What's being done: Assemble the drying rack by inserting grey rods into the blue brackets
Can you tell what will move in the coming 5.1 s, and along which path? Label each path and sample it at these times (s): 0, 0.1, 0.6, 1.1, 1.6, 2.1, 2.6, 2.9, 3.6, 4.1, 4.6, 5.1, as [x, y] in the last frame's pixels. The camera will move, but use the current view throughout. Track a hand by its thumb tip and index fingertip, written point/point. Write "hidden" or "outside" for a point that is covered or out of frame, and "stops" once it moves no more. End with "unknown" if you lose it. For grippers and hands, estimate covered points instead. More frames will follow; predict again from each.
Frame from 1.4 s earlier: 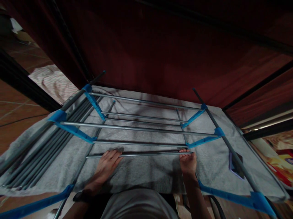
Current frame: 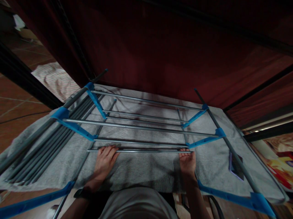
left hand: [118, 153]/[119, 150] [118, 153]/[119, 150] [116, 152]/[118, 149] [110, 153]/[112, 149] [104, 153]/[105, 151] [105, 153]/[106, 151] [107, 155]/[110, 153] [109, 157]/[112, 153] stops

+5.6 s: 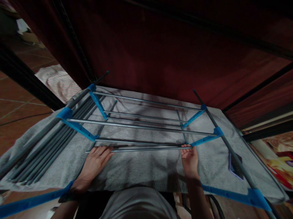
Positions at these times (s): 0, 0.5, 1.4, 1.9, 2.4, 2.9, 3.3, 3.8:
grey metal rod: [140, 150] [135, 147] [138, 141] [140, 139] [142, 137] [142, 136] stops
left hand: [112, 154]/[113, 150] [108, 151]/[110, 146] [113, 147]/[114, 142] [117, 142]/[118, 138] [121, 140]/[122, 137] [120, 138]/[122, 135] stops
right hand: [193, 146]/[190, 147] [186, 143]/[184, 144] [182, 135]/[183, 136] [182, 134]/[184, 135] [183, 135]/[184, 135] [183, 134]/[184, 135] [183, 133]/[183, 135] [180, 133]/[182, 134]

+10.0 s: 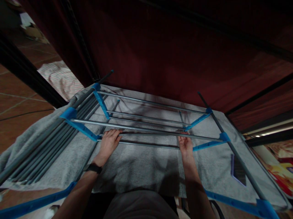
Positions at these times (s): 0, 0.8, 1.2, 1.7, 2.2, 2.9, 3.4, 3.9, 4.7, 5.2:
grey metal rod: [145, 134] [145, 134] [147, 134] [147, 133] [148, 130] [149, 128] [149, 127] [149, 127] [148, 126] [148, 124]
left hand: [121, 136]/[122, 133] [122, 136]/[121, 133] [122, 137]/[121, 134] [122, 137]/[120, 134] [122, 137]/[121, 134] [124, 135]/[123, 134] [124, 135]/[123, 133] [123, 133]/[122, 132] [122, 131]/[120, 132] [121, 129]/[121, 127]
right hand: [186, 134]/[188, 135] [185, 133]/[187, 134] [187, 132]/[187, 132] [186, 130]/[187, 130] [189, 124]/[188, 126] [190, 119]/[189, 121] [190, 119]/[189, 121] [190, 119]/[190, 121] [189, 120]/[189, 120] [189, 121]/[190, 121]

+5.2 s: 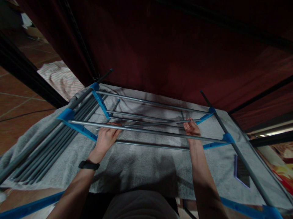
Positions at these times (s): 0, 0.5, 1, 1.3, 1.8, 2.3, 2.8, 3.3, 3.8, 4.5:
grey metal rod: [148, 124] [148, 123] [147, 120] [146, 119] [146, 116] [149, 114] stops
left hand: [121, 130]/[121, 127] [120, 128]/[121, 125] [121, 123]/[121, 122] [121, 121]/[120, 119] [123, 115]/[121, 114] [123, 113]/[122, 111] [124, 113]/[123, 112] [123, 112]/[125, 112] stops
right hand: [190, 121]/[191, 120] [190, 120]/[191, 120] [190, 119]/[191, 119] [190, 119]/[190, 119] [190, 118]/[190, 119] [190, 118]/[189, 118] [189, 118]/[188, 118] [182, 119]/[183, 119] [181, 118]/[183, 121] [180, 118]/[182, 121]

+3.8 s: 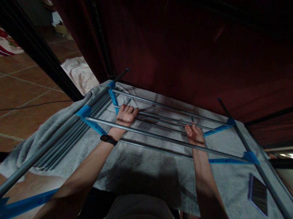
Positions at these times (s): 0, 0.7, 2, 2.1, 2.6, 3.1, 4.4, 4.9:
left hand: [134, 112]/[138, 110] [134, 111]/[137, 112] [131, 109]/[135, 109] [131, 109]/[135, 108] [129, 110]/[132, 108] [122, 112]/[125, 108] [116, 107]/[113, 107] [118, 105]/[115, 103]
right hand: [193, 125]/[194, 128] [192, 125]/[194, 128] [192, 124]/[194, 128] [190, 124]/[191, 126] [184, 123]/[185, 125] [184, 124]/[185, 125] [176, 125]/[177, 125] [153, 124]/[149, 123]

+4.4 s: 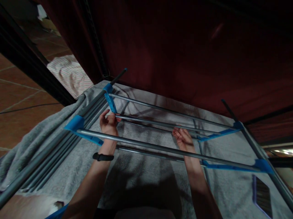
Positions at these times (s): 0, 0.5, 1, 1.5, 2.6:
left hand: [114, 113]/[110, 111] [116, 110]/[113, 107] [117, 109]/[114, 106] [116, 110]/[116, 108] [113, 106]/[115, 105]
right hand: [180, 130]/[181, 130] [156, 131]/[152, 129] [136, 121]/[132, 116] [123, 116]/[118, 113] [119, 112]/[119, 111]

